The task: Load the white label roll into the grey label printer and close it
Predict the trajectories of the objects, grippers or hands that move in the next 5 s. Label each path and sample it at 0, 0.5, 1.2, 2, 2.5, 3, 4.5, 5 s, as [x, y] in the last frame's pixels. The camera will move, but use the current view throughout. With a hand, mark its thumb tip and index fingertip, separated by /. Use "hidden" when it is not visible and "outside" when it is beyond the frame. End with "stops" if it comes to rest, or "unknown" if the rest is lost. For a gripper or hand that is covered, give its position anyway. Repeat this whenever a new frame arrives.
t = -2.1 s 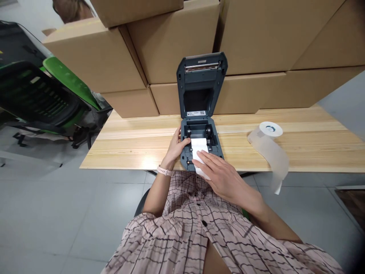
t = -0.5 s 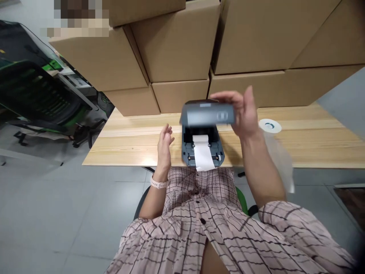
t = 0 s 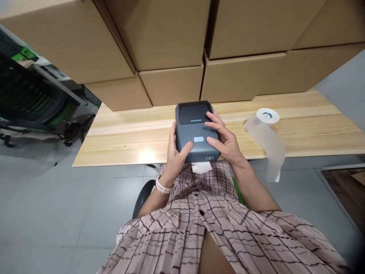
grey label printer lid: [196, 131] [197, 132] [195, 130] [197, 80] [194, 70] stops
small white paper roll: [195, 134] [195, 134] [195, 134] [195, 134] [195, 134] [198, 135] [232, 133] [232, 133]
large white label roll: [265, 120] [265, 120] [265, 120] [265, 120] [265, 120] [265, 120] [264, 113] [193, 124]
left hand: [193, 141]/[175, 121] [199, 168]/[204, 184] [179, 160]/[180, 176] [182, 125]/[177, 114] [186, 132]/[179, 116] [182, 133]/[176, 112] [180, 134]/[179, 115] [179, 134]/[175, 114]
right hand: [206, 140]/[203, 125] [208, 138]/[201, 132] [194, 152]/[191, 147] [219, 94]/[226, 63] [216, 88]/[209, 89] [193, 133]/[186, 133] [258, 112]/[249, 110] [195, 136]/[189, 123]

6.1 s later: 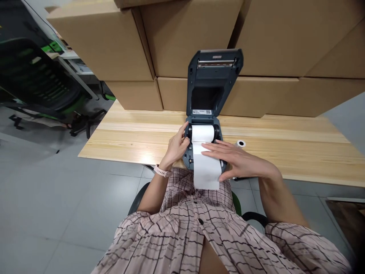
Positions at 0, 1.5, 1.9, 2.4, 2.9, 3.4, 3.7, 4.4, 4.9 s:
left hand: [186, 139]/[188, 122] [187, 138]/[188, 123] [187, 138]/[208, 133] [186, 137]/[215, 135] [184, 138]/[214, 135] [185, 138]/[214, 136] [184, 137]/[214, 136] [195, 157]/[183, 132] [192, 161]/[176, 138]
right hand: [218, 183]/[200, 152] [192, 192]/[189, 167] [194, 178]/[189, 164] [194, 178]/[188, 165] [195, 176]/[188, 161] [189, 181]/[189, 162] [189, 182]/[191, 160] [261, 123]/[254, 108] [271, 58]/[220, 83]

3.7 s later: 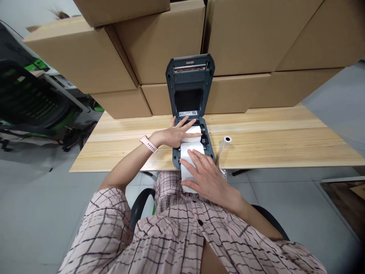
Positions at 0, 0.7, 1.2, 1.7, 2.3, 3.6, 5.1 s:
grey label printer lid: [190, 84] [190, 84] [190, 87] [192, 139] [192, 140] [192, 140] [190, 90]
left hand: [174, 140]/[201, 135] [185, 158]/[171, 135] [181, 162]/[165, 142] [179, 147]/[165, 130] [180, 157]/[164, 140] [176, 161]/[170, 144] [182, 137]/[177, 122]
right hand: [181, 183]/[181, 161] [233, 119]/[226, 107] [237, 60]/[199, 85] [207, 146]/[194, 139] [207, 150]/[195, 145] [196, 156]/[193, 149] [206, 55]/[205, 40]

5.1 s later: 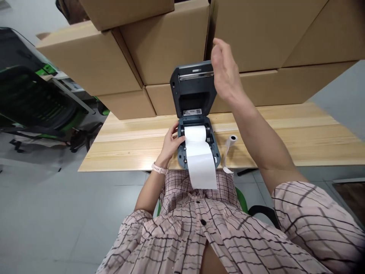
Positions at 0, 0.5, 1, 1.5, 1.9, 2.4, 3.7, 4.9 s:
small white paper roll: [232, 141] [232, 141] [232, 141] [232, 141] [232, 141] [232, 141] [195, 143] [195, 142]
large white label roll: [196, 135] [196, 135] [196, 136] [266, 129] [257, 131] [251, 129] stops
right hand: [212, 54]/[210, 39] [192, 95]/[194, 84] [195, 144]/[185, 132] [228, 141]/[224, 116] [254, 137]/[255, 120] [275, 152]/[271, 138] [193, 143]/[184, 139] [198, 160]/[187, 157]

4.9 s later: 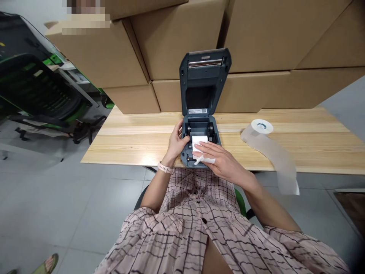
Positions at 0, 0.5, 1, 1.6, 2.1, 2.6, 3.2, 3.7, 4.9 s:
grey label printer lid: [203, 81] [203, 81] [203, 81] [203, 81] [203, 81] [205, 90] [202, 138] stops
left hand: [191, 137]/[186, 119] [191, 137]/[185, 119] [192, 136]/[186, 119] [192, 134]/[186, 120] [198, 158]/[180, 138] [197, 161]/[175, 141] [191, 153]/[177, 135] [187, 161]/[178, 147] [174, 154]/[177, 143]
right hand: [202, 159]/[190, 155] [201, 162]/[190, 157] [203, 163]/[192, 159] [203, 164]/[192, 159] [252, 76]/[240, 75] [249, 70]/[214, 80] [208, 142]/[204, 134] [210, 142]/[206, 137] [210, 156]/[204, 144]

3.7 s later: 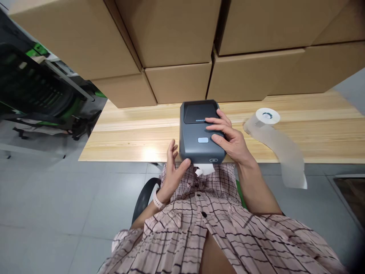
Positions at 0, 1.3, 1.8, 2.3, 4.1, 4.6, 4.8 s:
grey label printer lid: [201, 132] [202, 131] [207, 89] [201, 65] stops
large white label roll: [265, 120] [265, 120] [265, 120] [265, 120] [265, 120] [262, 122] [235, 120]
left hand: [186, 157]/[176, 142] [172, 150]/[174, 139] [179, 122]/[177, 111] [188, 128]/[184, 116] [184, 130]/[183, 111] stops
right hand: [210, 136]/[205, 130] [211, 152]/[203, 139] [249, 87]/[248, 41] unknown

